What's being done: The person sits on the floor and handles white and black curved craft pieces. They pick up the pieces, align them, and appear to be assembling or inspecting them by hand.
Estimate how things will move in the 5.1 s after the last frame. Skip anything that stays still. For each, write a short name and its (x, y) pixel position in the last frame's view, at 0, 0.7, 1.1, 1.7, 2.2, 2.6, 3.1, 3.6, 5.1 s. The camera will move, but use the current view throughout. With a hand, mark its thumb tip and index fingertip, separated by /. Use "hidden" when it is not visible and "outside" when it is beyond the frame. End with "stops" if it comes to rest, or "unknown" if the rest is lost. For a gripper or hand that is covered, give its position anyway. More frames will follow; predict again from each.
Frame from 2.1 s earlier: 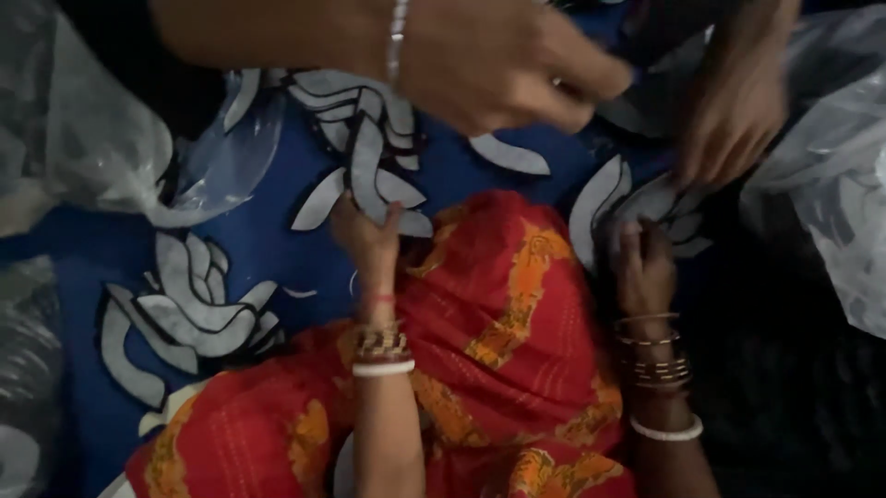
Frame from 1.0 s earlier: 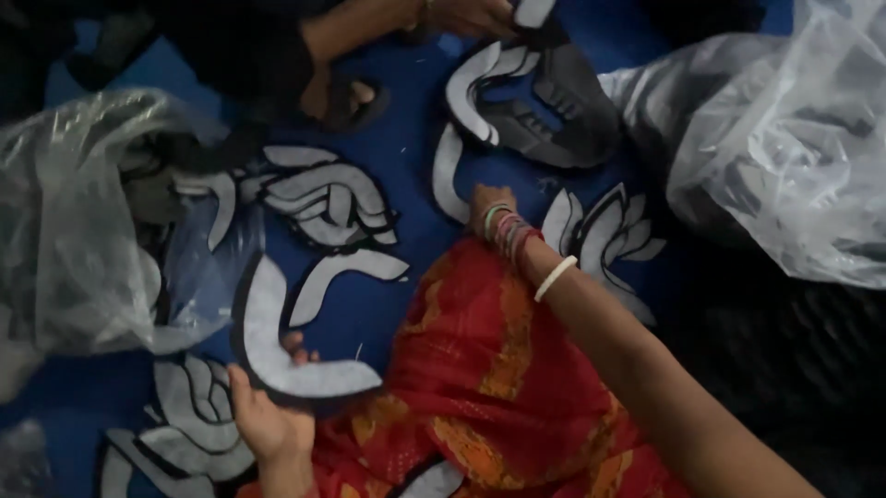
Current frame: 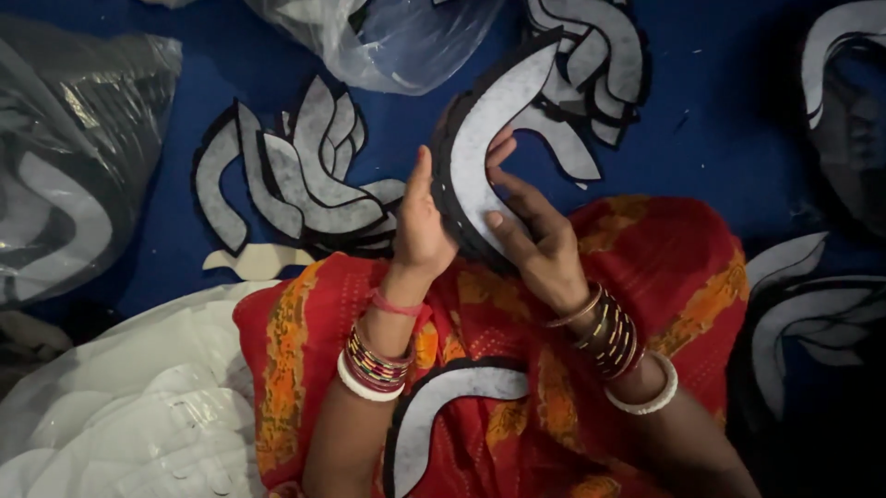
white curved piece with black border: (454, 166) (450, 170) (383, 148) (341, 155) (358, 149) (384, 150) (399, 145) (539, 205) (535, 145)
white curved piece with black border: (468, 155) (468, 158) (407, 137) (381, 140) (385, 135) (407, 140) (437, 135) hidden (795, 361)
left hand: (418, 146)/(467, 103) (434, 155)/(470, 102) (368, 148)/(421, 118) (350, 137)/(384, 122) (353, 146)/(394, 110) (372, 142)/(412, 105) (386, 164)/(447, 131) (552, 277)/(587, 231) (566, 136)/(600, 145)
right hand: (491, 219)/(492, 176) (485, 216)/(487, 181) (473, 219)/(483, 197) (468, 244)/(492, 185) (482, 224)/(494, 181) (495, 220)/(501, 187) (524, 196)/(525, 164) (705, 139)/(638, 85) (751, 353)/(797, 370)

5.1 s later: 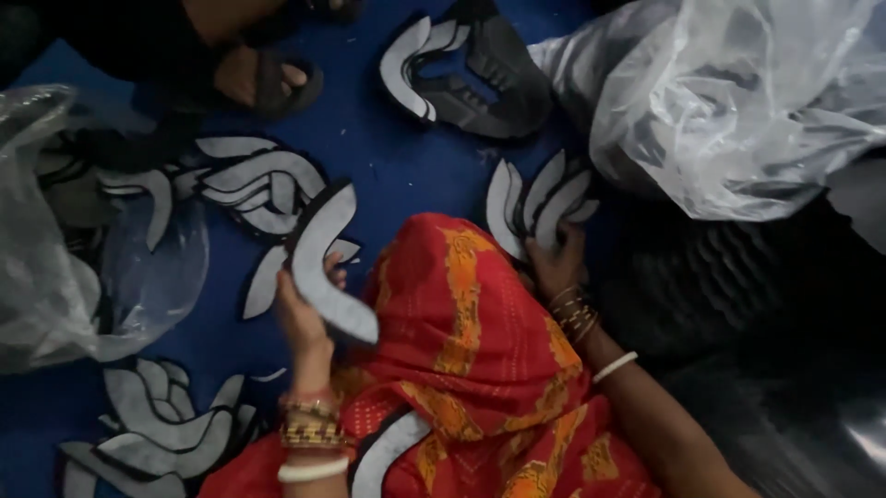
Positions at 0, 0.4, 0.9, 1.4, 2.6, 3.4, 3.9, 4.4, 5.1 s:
white curved piece with black border: (310, 266) (369, 257) (368, 245) stops
white curved piece with black border: (550, 221) (546, 213) (545, 205) (535, 203) (515, 212) stops
small stack of white and black curved pieces: (396, 66) (396, 66) (396, 66) (386, 41) (408, 283) (373, 296) (343, 306) (253, 341) (246, 340)
left hand: (275, 271)/(311, 247) (339, 236)/(366, 235) (383, 119)/(369, 147) (393, 58)/(371, 46) (366, 325)/(398, 293) (352, 333)/(387, 293) (321, 344)/(371, 298) (247, 353)/(254, 358) (242, 367)/(261, 345)
right hand: (530, 241)/(558, 223) (523, 239)/(551, 217) (522, 231)/(546, 213) (514, 230)/(542, 212) (425, 310)/(427, 288) (387, 324)/(382, 288) (373, 337)/(384, 306) (391, 392)/(370, 335) (406, 354)/(386, 316)

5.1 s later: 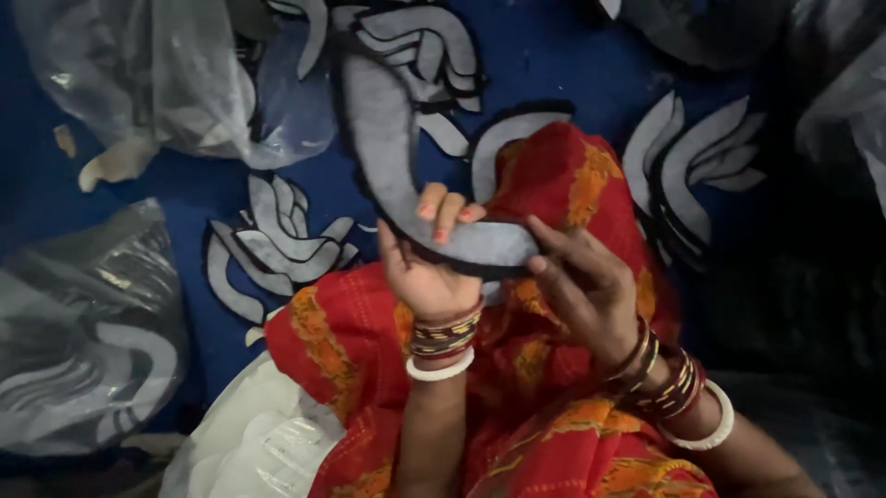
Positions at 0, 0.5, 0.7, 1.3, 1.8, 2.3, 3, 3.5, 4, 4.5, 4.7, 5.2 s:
small stack of white and black curved pieces: (395, 194) (535, 208) (573, 236) (623, 268) (605, 265) (604, 260) (601, 246) (597, 239) (593, 239) (491, 194) (415, 180) (424, 177)
left hand: (382, 217)/(408, 203) (488, 300)/(501, 229) (552, 324)/(561, 257) (595, 326)/(640, 277) (586, 307)/(634, 254) (586, 295)/(625, 249) (599, 293)/(626, 226) (600, 291)/(625, 238) (603, 297)/(628, 235) (460, 192)/(501, 201) (387, 186)/(423, 172) (399, 198)/(420, 196)
right hand: (533, 265)/(530, 222) (567, 227)/(564, 164) (630, 223)/(593, 147) (717, 242)/(680, 178) (710, 211)/(664, 177) (677, 188)/(653, 176) (642, 151)/(622, 147) (639, 146)/(620, 141) (630, 144)/(614, 140) (628, 82)/(596, 85) (558, 213)/(531, 193) (560, 275)/(552, 210)

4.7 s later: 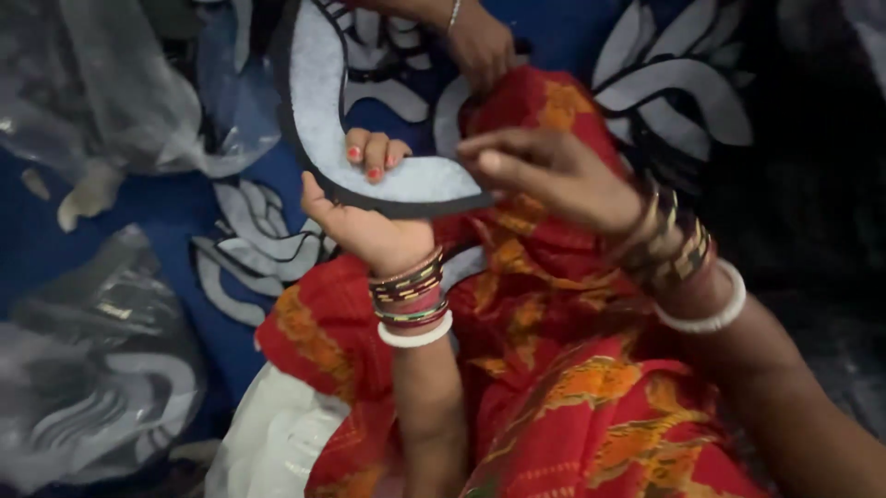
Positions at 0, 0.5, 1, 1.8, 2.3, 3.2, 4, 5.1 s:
small stack of white and black curved pieces: (330, 159) (328, 155) (314, 159) (454, 136) (460, 141) (419, 160) (446, 172) (414, 218)
white curved piece with black border: (464, 264) (464, 264) (464, 264) (464, 264) (464, 264) (464, 264) (464, 264) (410, 279)
left hand: (304, 171)/(339, 149) (317, 181)/(343, 174) (323, 180)/(338, 205) (444, 172)/(438, 102) (438, 167)/(454, 119) (392, 177)/(418, 125) (411, 190)/(445, 142) (432, 239)/(458, 219)
right hand: (487, 163)/(465, 146) (487, 232)/(470, 163) (495, 230)/(474, 205) (494, 222)/(484, 168) (487, 222)/(483, 172) (536, 163)/(522, 131) (483, 246)/(470, 180) (408, 176)/(408, 175)

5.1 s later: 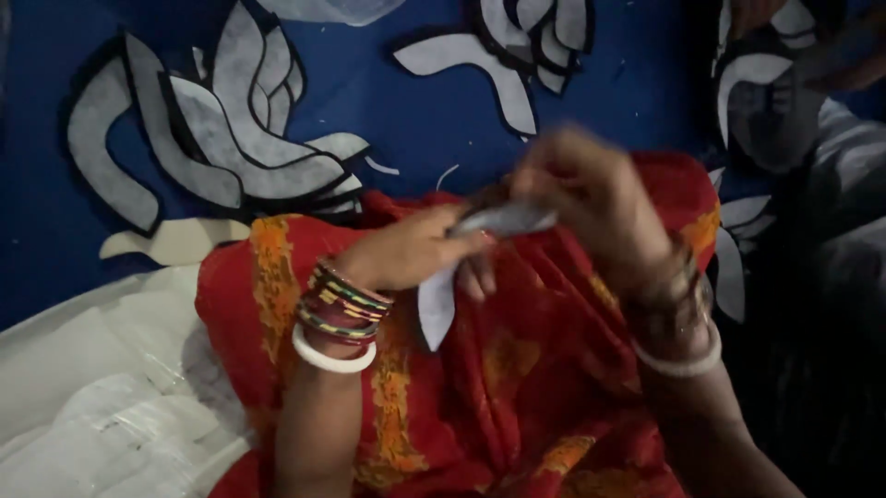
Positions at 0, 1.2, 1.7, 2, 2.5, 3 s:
small stack of white and black curved pieces: (485, 221) (408, 156) (410, 145) (418, 142) (416, 127) (415, 116)
white curved piece with black border: (440, 277) (418, 164) (422, 150) (430, 150) hidden hidden
left hand: (491, 256)/(505, 250) (358, 113)/(457, 128) (388, 130)/(462, 125) (397, 137)/(468, 126) unknown
right hand: (527, 185)/(523, 182) (507, 80)/(521, 54) (505, 87)/(517, 61) (505, 88)/(516, 65) outside (823, 272)/outside

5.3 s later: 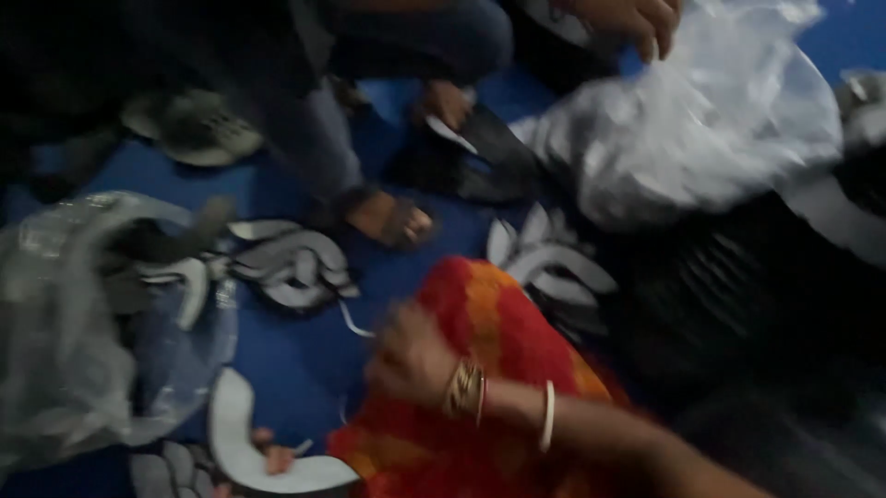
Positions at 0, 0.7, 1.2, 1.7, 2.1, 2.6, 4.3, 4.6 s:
small stack of white and black curved pieces: hidden (239, 460) (225, 472) outside outside outside hidden hidden
right hand: (369, 371)/(369, 342) (315, 462)/(310, 461) (296, 467)/(295, 468) (295, 479)/(281, 471) (294, 489)/(277, 468) (288, 478)/(263, 457) (535, 178)/(550, 155) (435, 207)/(432, 193)

